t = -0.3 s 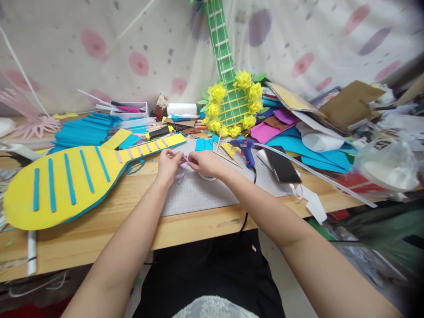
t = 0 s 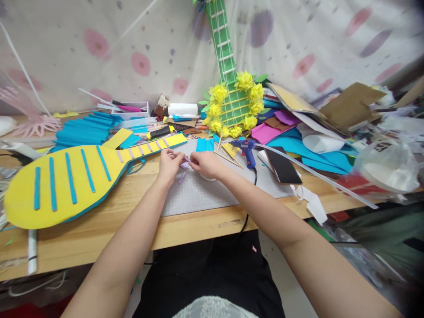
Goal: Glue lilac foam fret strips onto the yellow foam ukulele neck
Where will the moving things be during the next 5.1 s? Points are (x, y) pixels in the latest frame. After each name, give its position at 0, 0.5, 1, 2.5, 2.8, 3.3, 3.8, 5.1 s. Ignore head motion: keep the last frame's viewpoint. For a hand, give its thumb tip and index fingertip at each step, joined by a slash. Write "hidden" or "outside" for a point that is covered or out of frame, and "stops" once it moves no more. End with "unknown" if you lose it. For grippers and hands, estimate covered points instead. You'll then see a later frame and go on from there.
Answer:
blue hot glue gun: (246, 150) (246, 150) (246, 150) (246, 150) (246, 150) (247, 149) (252, 144) (211, 144)
lilac foam fret strip: (186, 158) (187, 159) (186, 158) (188, 159) (178, 153) (175, 152) (178, 150) (184, 155)
left hand: (185, 153)/(172, 150) (187, 154)/(175, 149) (180, 147)/(173, 149) (189, 154)/(180, 155) (182, 152)/(174, 151) (176, 150)/(167, 149) (180, 153)/(177, 151) (183, 155)/(182, 153)
right hand: (190, 163)/(192, 164) (190, 164)/(192, 164) (188, 163)/(192, 164) (190, 160)/(193, 163) (217, 153)/(222, 158) (244, 158)/(255, 154) (245, 145)/(245, 147) (205, 151)/(215, 158)

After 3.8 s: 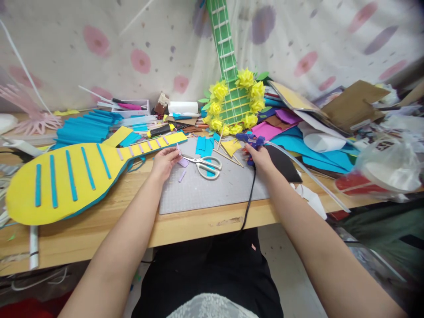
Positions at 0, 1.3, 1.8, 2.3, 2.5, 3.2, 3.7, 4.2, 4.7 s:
blue hot glue gun: (252, 143) (211, 142) (213, 141) (214, 139) (215, 139) (214, 138) (212, 141) (211, 143) (249, 139)
lilac foam fret strip: (178, 148) (183, 154) (185, 155) (185, 155) (186, 155) (185, 155) (185, 156) (185, 155) (177, 148)
left hand: (180, 151)/(177, 149) (183, 153)/(182, 151) (184, 155)/(184, 152) (184, 155)/(185, 152) (184, 155)/(184, 152) (184, 155)/(183, 152) (184, 155)/(182, 152) (183, 154)/(182, 151) (175, 149)/(173, 150)
right hand: (245, 144)/(245, 145) (205, 149)/(215, 157) (207, 146)/(217, 154) (209, 144)/(219, 153) (208, 143)/(219, 153) (208, 144)/(220, 151) (207, 148)/(220, 154) (207, 151)/(218, 157) (241, 140)/(242, 145)

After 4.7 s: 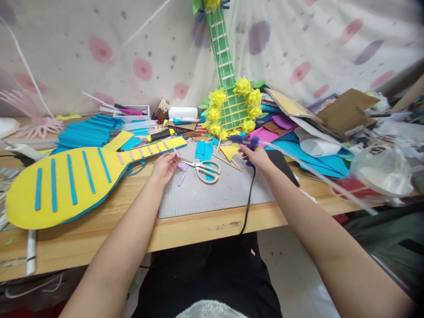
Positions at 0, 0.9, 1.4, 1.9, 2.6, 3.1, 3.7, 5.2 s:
blue hot glue gun: (247, 144) (246, 153) stops
lilac foam fret strip: (177, 153) (182, 160) (179, 158) (183, 156) (188, 153) (188, 157) (187, 160) (185, 162)
left hand: (175, 153)/(173, 154) (185, 157)/(175, 156) (185, 159)/(174, 157) (162, 138)/(159, 142) (176, 167)/(172, 153) (184, 163)/(181, 151) (157, 137)/(160, 140) (157, 145)/(159, 150)
right hand: (239, 145)/(241, 149) (214, 168)/(215, 159) (184, 164)/(174, 148) (191, 150)/(191, 137) (188, 155)/(187, 139) (192, 151)/(195, 138) (186, 163)/(185, 146) (185, 167)/(180, 155)

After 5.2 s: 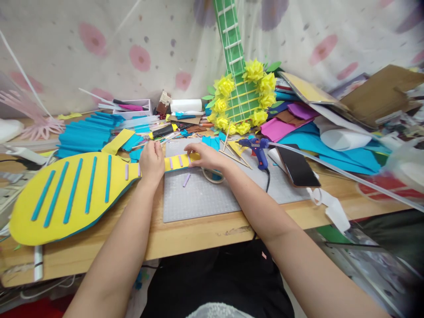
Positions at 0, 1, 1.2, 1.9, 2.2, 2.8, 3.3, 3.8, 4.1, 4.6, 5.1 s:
yellow foam ukulele: (86, 187) (87, 187) (86, 188) (87, 187) (87, 187) (87, 186) (78, 188) (71, 194) stops
lilac foam fret strip: (186, 180) (186, 180) (186, 180) (186, 180) (186, 180) (186, 180) (185, 180) (196, 150) (191, 152) (188, 155) (208, 148)
left hand: (158, 143)/(160, 149) (157, 144)/(160, 148) (157, 144)/(160, 149) (159, 145)/(161, 150) (160, 145)/(162, 151) (194, 168)/(190, 152) (184, 160)/(181, 141) (183, 169)/(179, 149) (179, 155)/(173, 142) (160, 152)/(160, 146) (190, 164)/(186, 149)
right hand: (190, 166)/(184, 153) (192, 164)/(187, 149) (194, 164)/(187, 147) (194, 164)/(186, 149) (193, 165)/(186, 149) (208, 158)/(206, 147) (191, 173)/(185, 173) (197, 156)/(196, 153) (193, 157)/(191, 150) (187, 157)/(188, 152) (208, 149)/(206, 149)

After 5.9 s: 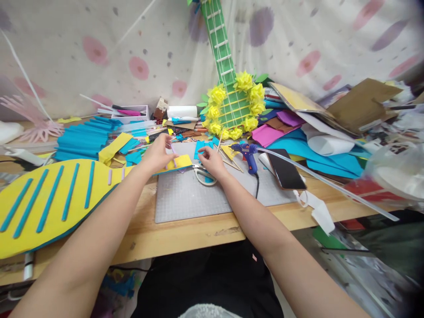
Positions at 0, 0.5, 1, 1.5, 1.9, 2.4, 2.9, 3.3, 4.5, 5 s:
yellow foam ukulele: (66, 194) (66, 192) (71, 187) (77, 186) (79, 185) (127, 180) (177, 180) (225, 191) (224, 199) (221, 198)
lilac foam fret strip: hidden (173, 160) (171, 154) (172, 151) (173, 148) (169, 104) (191, 89) (201, 106) (176, 124) (179, 129)
white-handled scissors: (203, 175) (203, 175) (203, 175) (203, 171) (203, 171) (183, 160) stops
blue foam scrap: (202, 148) (202, 148) (202, 148) (215, 146) (216, 146) (215, 151) hidden hidden hidden (127, 139)
left hand: (178, 156)/(172, 139) (163, 148)/(160, 131) (159, 143)/(153, 139) (160, 167)/(151, 151) (157, 162)/(148, 146) (166, 131)/(145, 109) (162, 115)/(153, 117) (197, 158)/(193, 155) unknown
right hand: (199, 156)/(197, 153) (188, 165)/(188, 155) (181, 166)/(187, 155) (199, 153)/(203, 148) (194, 156)/(198, 151) (144, 148)/(148, 145) (187, 143)/(183, 143) (218, 155)/(214, 154) (207, 162)/(202, 163) (206, 159)/(206, 165)

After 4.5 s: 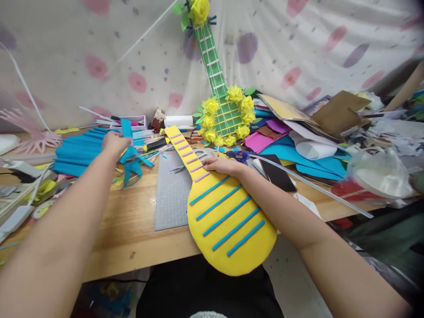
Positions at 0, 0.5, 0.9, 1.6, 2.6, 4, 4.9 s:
yellow foam ukulele: (221, 204) (219, 203) (216, 202) (210, 200) (195, 192) (188, 169) (190, 169)
lilac foam fret strip: (176, 136) (179, 140) (165, 148) (150, 152) hidden hidden hidden
right hand: (204, 169)/(199, 170) (203, 167)/(203, 172) (190, 168)/(192, 174) (181, 169)/(184, 175) (159, 173)/(163, 176) (151, 188)/(153, 168) (143, 189)/(149, 175)

